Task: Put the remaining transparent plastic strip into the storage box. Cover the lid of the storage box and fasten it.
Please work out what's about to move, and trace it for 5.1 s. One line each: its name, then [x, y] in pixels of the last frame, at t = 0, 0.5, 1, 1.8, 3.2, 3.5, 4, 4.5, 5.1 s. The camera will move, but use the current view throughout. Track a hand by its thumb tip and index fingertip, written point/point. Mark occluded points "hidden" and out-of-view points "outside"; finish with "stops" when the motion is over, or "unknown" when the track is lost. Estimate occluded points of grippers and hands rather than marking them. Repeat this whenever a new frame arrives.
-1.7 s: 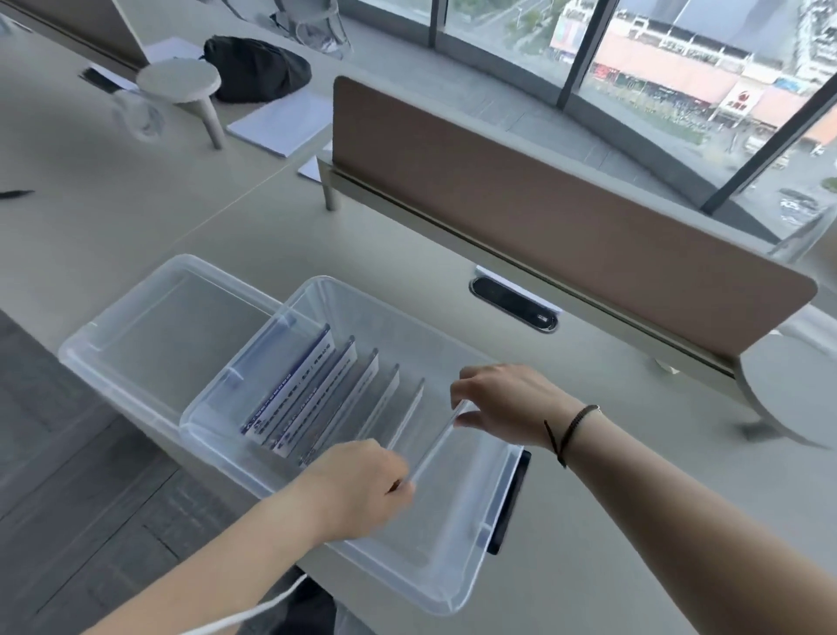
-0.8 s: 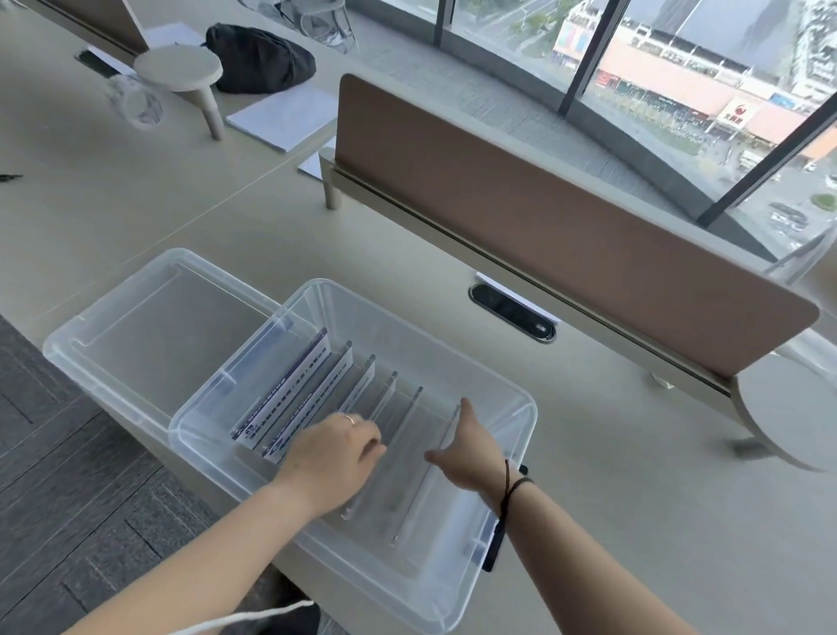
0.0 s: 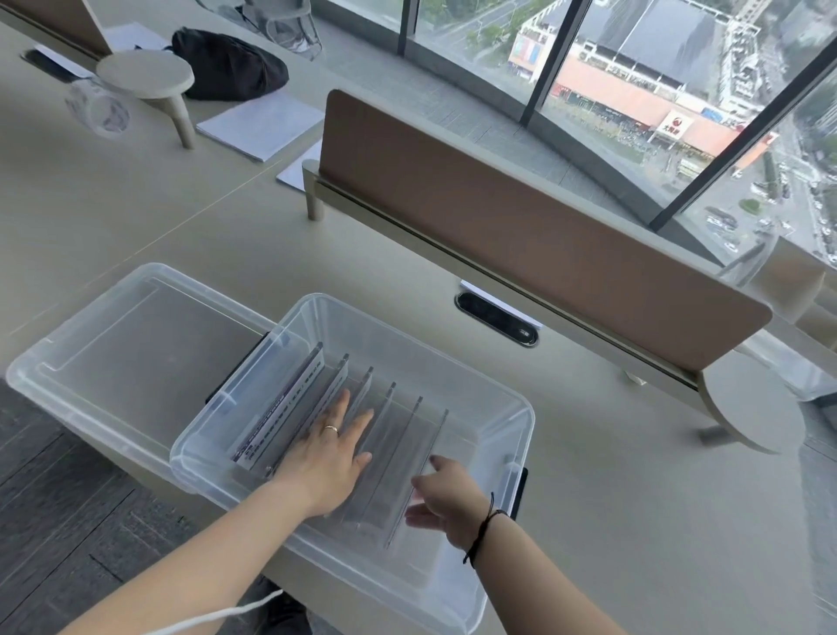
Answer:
clear plastic box lid: [137, 367] [137, 367] [137, 367] [137, 367] [135, 304] [121, 291] [280, 377] [379, 447] [373, 444]
left hand: [370, 450]/[368, 405] [371, 454]/[371, 404] [374, 434]/[386, 418] [158, 285]/[168, 284] [86, 211]/[86, 212] [82, 181]/[83, 183] [234, 233]/[236, 239] [300, 311]/[287, 315] [289, 316]/[275, 326]
right hand: [417, 482]/[431, 454] [417, 479]/[429, 458] [404, 436]/[421, 425] [212, 276]/[213, 279] [222, 251]/[235, 257] [219, 221]/[237, 226] [379, 299]/[389, 309] [460, 356]/[465, 356] [505, 403]/[533, 397]

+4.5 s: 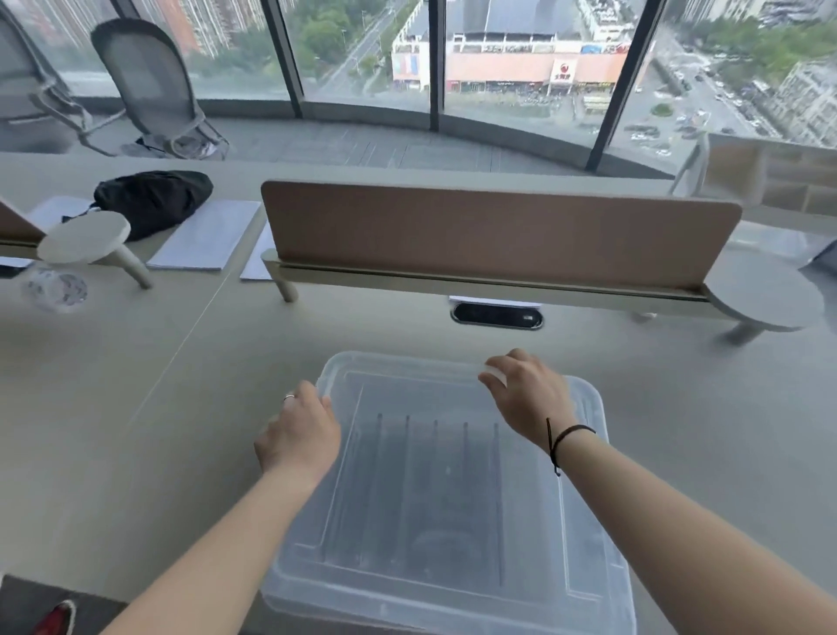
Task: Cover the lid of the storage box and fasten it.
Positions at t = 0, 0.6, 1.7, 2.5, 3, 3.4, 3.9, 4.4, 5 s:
clear plastic box lid: [451, 491] [443, 491] [435, 462] [435, 461] [438, 463] [438, 463] [442, 458] [438, 446] [438, 446]
clear storage box with black latches: [451, 511] [451, 511] [434, 475] [435, 473] [437, 475] [438, 475] [441, 470] [438, 458] [438, 458]
left hand: [321, 396]/[310, 406] [312, 405]/[303, 420] [320, 376]/[311, 389] [319, 384]/[306, 387] [315, 387]/[306, 394] [316, 388]/[305, 397] [340, 381]/[308, 366] [429, 420]/[402, 366] [430, 411]/[408, 358]
right hand: [485, 371]/[488, 368] [546, 396]/[568, 377] [550, 377]/[578, 375] [562, 414]/[582, 438] [565, 412]/[568, 424] [568, 409]/[572, 427] [574, 402]/[576, 416] [457, 426]/[476, 380] [430, 423]/[452, 372]

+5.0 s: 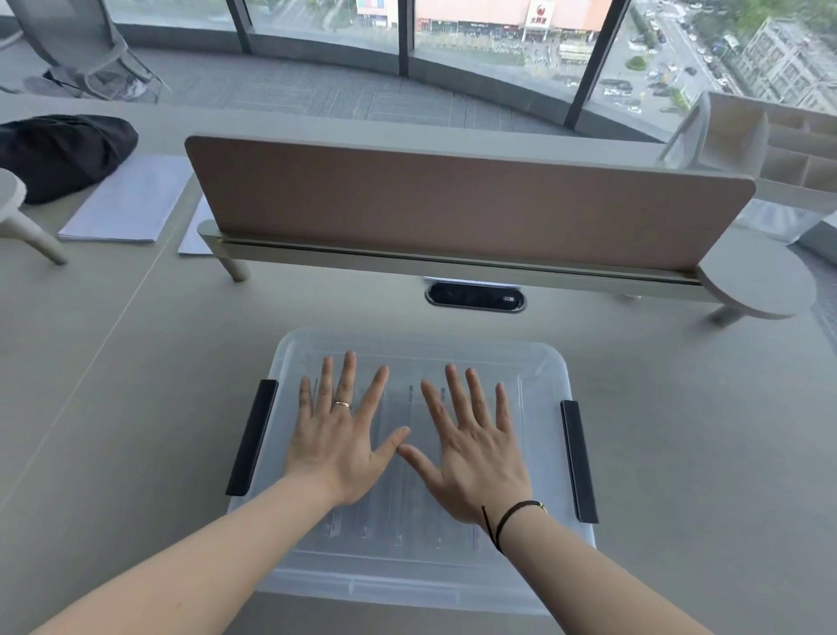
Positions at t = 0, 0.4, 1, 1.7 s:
left hand: [405, 425]/[378, 361] [401, 452]/[380, 383] [402, 453]/[382, 385] [413, 445]/[386, 384]
right hand: [405, 443]/[429, 377] [413, 465]/[425, 396] [415, 461]/[426, 398] [420, 461]/[428, 400]

